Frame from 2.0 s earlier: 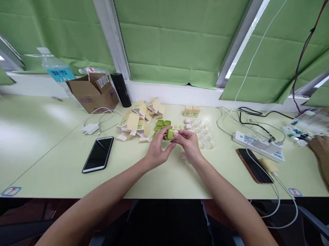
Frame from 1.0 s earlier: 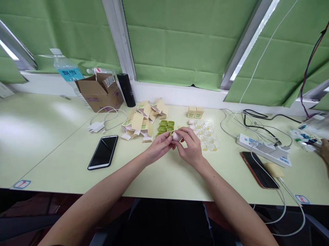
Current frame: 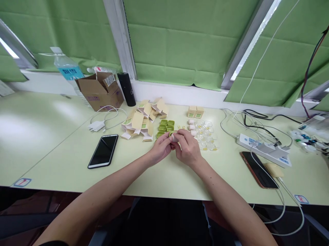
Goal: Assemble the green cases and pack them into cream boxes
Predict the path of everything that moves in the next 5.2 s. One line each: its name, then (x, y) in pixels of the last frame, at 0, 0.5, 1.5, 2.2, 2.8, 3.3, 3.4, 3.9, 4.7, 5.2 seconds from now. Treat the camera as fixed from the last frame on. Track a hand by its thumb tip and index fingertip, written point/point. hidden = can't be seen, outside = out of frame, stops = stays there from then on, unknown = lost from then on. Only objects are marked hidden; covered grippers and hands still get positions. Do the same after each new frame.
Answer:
green case base with yellow loop: (171, 135) (172, 135) (171, 135) (171, 134) (171, 134) (172, 133) (170, 132) (167, 128) stops
pale pink cylindrical insert: (174, 137) (176, 136) (175, 136) (174, 136) (172, 135) (174, 134) (174, 133) (172, 129) stops
clear case cover with yellow sticker: (213, 146) (213, 146) (213, 146) (213, 146) (213, 146) (213, 146) (213, 146) (208, 139) (199, 127) (182, 133)
left hand: (176, 137)/(177, 136) (176, 137)/(177, 136) (176, 136)/(176, 137) (174, 137)/(177, 134) (174, 138)/(176, 134) (172, 135)/(175, 132) (171, 136)/(174, 128) (172, 134)/(168, 123) stops
right hand: (176, 141)/(171, 135) (176, 139)/(173, 132) (176, 140)/(172, 131) (177, 140)/(171, 132) (174, 141)/(174, 126) (176, 138)/(177, 126) (177, 136)/(179, 125) (223, 145)/(216, 141) (199, 132)/(206, 121) (185, 131)/(182, 128)

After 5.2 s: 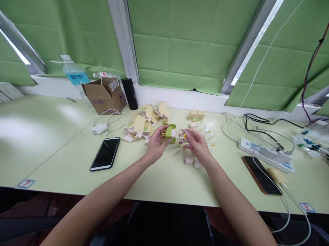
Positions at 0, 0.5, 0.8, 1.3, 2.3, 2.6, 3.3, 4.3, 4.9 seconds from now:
green case base with yellow loop: (169, 133) (172, 135) (174, 137) (175, 138) (180, 138) (179, 138) (179, 138) (173, 151) (173, 152)
pale pink cylindrical insert: (174, 133) (177, 137) (178, 138) (179, 138) (180, 142) (178, 142) (179, 142) hidden hidden
clear case cover with yellow sticker: (184, 137) (182, 137) (181, 138) (182, 139) (180, 142) (179, 142) (179, 142) (174, 155) (173, 157)
left hand: (173, 139)/(169, 127) (174, 142)/(173, 129) (175, 143)/(175, 131) (175, 144)/(174, 131) (177, 145)/(177, 134) (177, 145)/(178, 135) (175, 145)/(177, 135) (149, 125)/(146, 116) (141, 125)/(132, 116)
right hand: (186, 135)/(183, 131) (181, 144)/(179, 133) (181, 143)/(179, 134) (181, 144)/(179, 135) (174, 148)/(183, 133) (174, 148)/(183, 134) (178, 143)/(182, 136) (177, 158)/(173, 149) (189, 146)/(182, 132)

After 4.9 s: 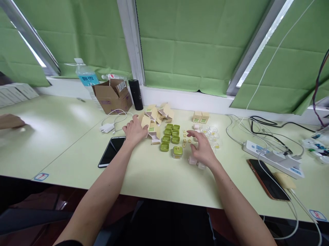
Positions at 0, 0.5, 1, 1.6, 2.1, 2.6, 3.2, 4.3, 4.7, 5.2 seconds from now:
cream box with green label: (145, 123) (171, 122) (184, 131) (181, 132) (181, 132) (186, 132) (181, 134) stops
left hand: (146, 125)/(138, 116) (171, 133)/(167, 121) (176, 143)/(180, 131) (177, 141)/(178, 131) (177, 141)/(177, 134) (178, 150)/(181, 128) (177, 144)/(177, 130) (176, 141)/(175, 132) stops
right hand: (193, 146)/(187, 132) (183, 145)/(179, 132) (186, 145)/(183, 133) (185, 142)/(183, 133) (184, 142)/(182, 134) (188, 139)/(186, 132) (186, 141)/(182, 133) (181, 144)/(183, 130) (181, 146)/(185, 130) (184, 143)/(185, 131)

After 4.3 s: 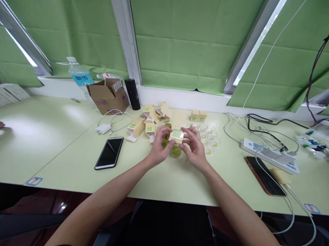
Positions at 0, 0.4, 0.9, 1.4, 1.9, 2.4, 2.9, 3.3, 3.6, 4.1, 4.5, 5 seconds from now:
green case base with yellow loop: (176, 152) (176, 152) (176, 152) (176, 152) (176, 152) (176, 152) (176, 152) (179, 147) (196, 132) (201, 133) (186, 145) (181, 143)
pale pink cylindrical insert: hidden hidden hidden hidden hidden hidden hidden hidden hidden (195, 134) (179, 147) hidden
clear case cover with yellow sticker: (176, 156) (176, 156) (176, 156) (176, 156) (176, 156) (176, 156) (176, 156) (179, 152) (191, 135) (195, 134) (179, 147) (175, 145)
cream box with green label: (177, 133) (177, 133) (178, 134) (177, 134) (178, 133) (175, 128) (164, 125) (167, 135) (174, 150) (174, 153) stops
left hand: (174, 141)/(173, 132) (175, 143)/(173, 132) (175, 142)/(173, 133) (175, 142)/(173, 133) (175, 140)/(173, 136) (176, 141)/(170, 134) (166, 132)/(157, 119) (164, 141)/(166, 125) (168, 152)/(176, 139) (168, 141)/(172, 135) (173, 145)/(177, 147) (167, 147)/(178, 141)
right hand: (179, 144)/(181, 129) (179, 145)/(183, 130) (182, 142)/(183, 131) (181, 143)/(182, 132) (181, 143)/(182, 132) (178, 149)/(172, 139) (177, 151)/(177, 140) (179, 152)/(179, 146) (191, 136)/(193, 131) (198, 138)/(200, 130) (185, 154)/(185, 139) (179, 150)/(178, 137)

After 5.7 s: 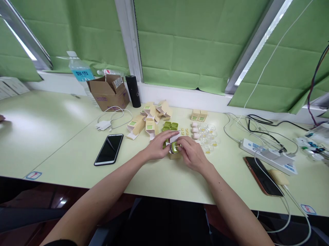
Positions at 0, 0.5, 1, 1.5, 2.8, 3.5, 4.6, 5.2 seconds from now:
left hand: (170, 146)/(181, 133) (170, 145)/(181, 134) (172, 144)/(181, 134) (175, 144)/(177, 140) (172, 147)/(173, 145) (173, 150)/(171, 150) (172, 152)/(165, 156) (167, 141)/(173, 140)
right hand: (179, 147)/(176, 148) (180, 144)/(177, 147) (180, 144)/(176, 147) (182, 145)/(184, 135) (183, 149)/(181, 143) (183, 149)/(182, 147) (183, 149)/(180, 155) (185, 156)/(180, 146)

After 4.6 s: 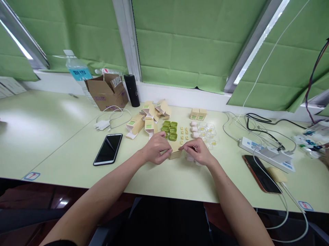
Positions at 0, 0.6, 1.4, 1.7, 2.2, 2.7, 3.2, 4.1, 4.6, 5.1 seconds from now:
cream box with green label: (175, 150) (174, 149) (176, 151) (174, 151) (174, 152) (177, 143) (186, 111) stops
left hand: (172, 151)/(165, 155) (166, 140)/(172, 139) (168, 141)/(170, 142) (168, 140)/(171, 138) (165, 136)/(169, 136) (162, 133)/(166, 132) (162, 134)/(167, 133) (164, 135)/(169, 134) (162, 133)/(166, 132) (160, 133)/(162, 129)
right hand: (183, 148)/(180, 154) (184, 155)/(180, 145) (186, 143)/(183, 137) (178, 151)/(179, 142) (174, 161)/(172, 143) (180, 148)/(176, 136) (189, 112)/(188, 108) (184, 121)/(183, 120) (194, 120)/(189, 117) (211, 132)/(208, 134)

